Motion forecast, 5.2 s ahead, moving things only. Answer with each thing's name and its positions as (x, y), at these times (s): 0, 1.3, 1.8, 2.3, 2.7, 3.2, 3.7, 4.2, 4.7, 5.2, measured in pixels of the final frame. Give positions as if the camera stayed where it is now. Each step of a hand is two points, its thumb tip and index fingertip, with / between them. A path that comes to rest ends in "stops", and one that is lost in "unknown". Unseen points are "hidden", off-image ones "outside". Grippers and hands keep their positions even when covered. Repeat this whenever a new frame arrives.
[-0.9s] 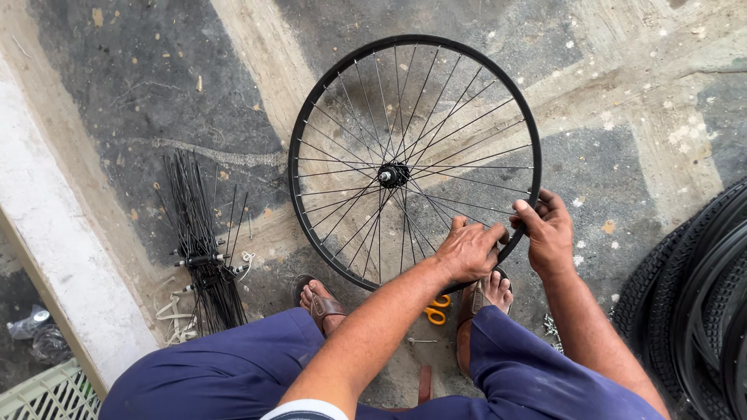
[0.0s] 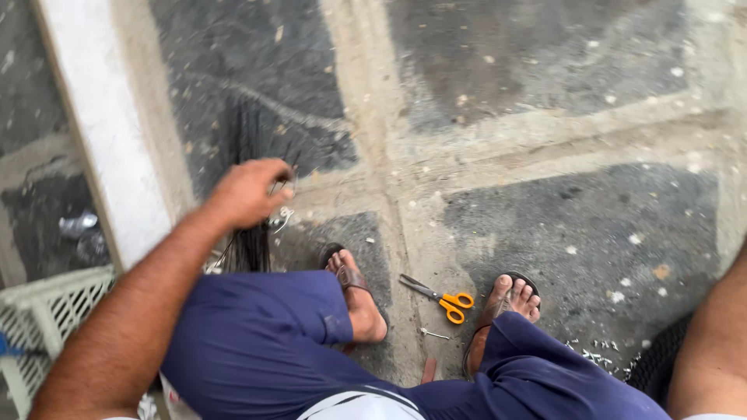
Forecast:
black bicycle rim without spokes: hidden outside outside outside outside (367, 221) (371, 162) (399, 147) (460, 155) (466, 148)
left hand: (289, 193)/(285, 180) (272, 225)/(268, 221) (208, 230)/(202, 229) (191, 238)/(192, 224) (355, 419)/(365, 372) (347, 341)/(368, 325) (296, 309)/(316, 269) (310, 306)/(328, 263) (398, 322)/(397, 298) (440, 271)/(442, 267)
right hand: outside/(744, 124) outside outside outside outside (382, 264)/(375, 246) (354, 310)/(377, 301) (336, 312)/(353, 299) outside/(586, 419) outside

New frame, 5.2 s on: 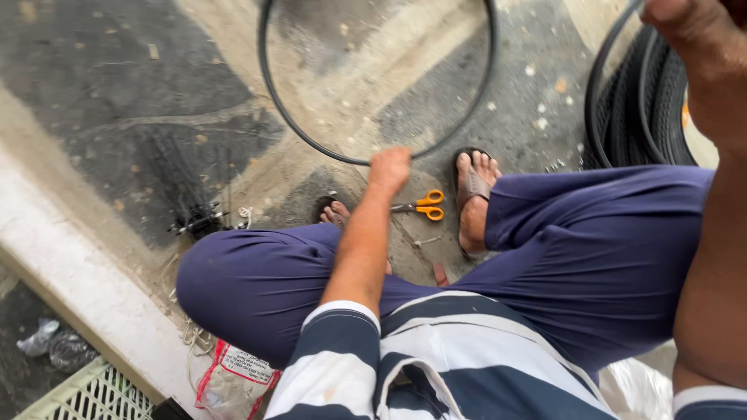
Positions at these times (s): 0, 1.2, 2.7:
black bicycle rim without spokes: (377, 56) (382, 34) (382, 34)
right hand: (668, 25)/(654, 37) (537, 170)/(544, 162) (425, 129)/(431, 99)

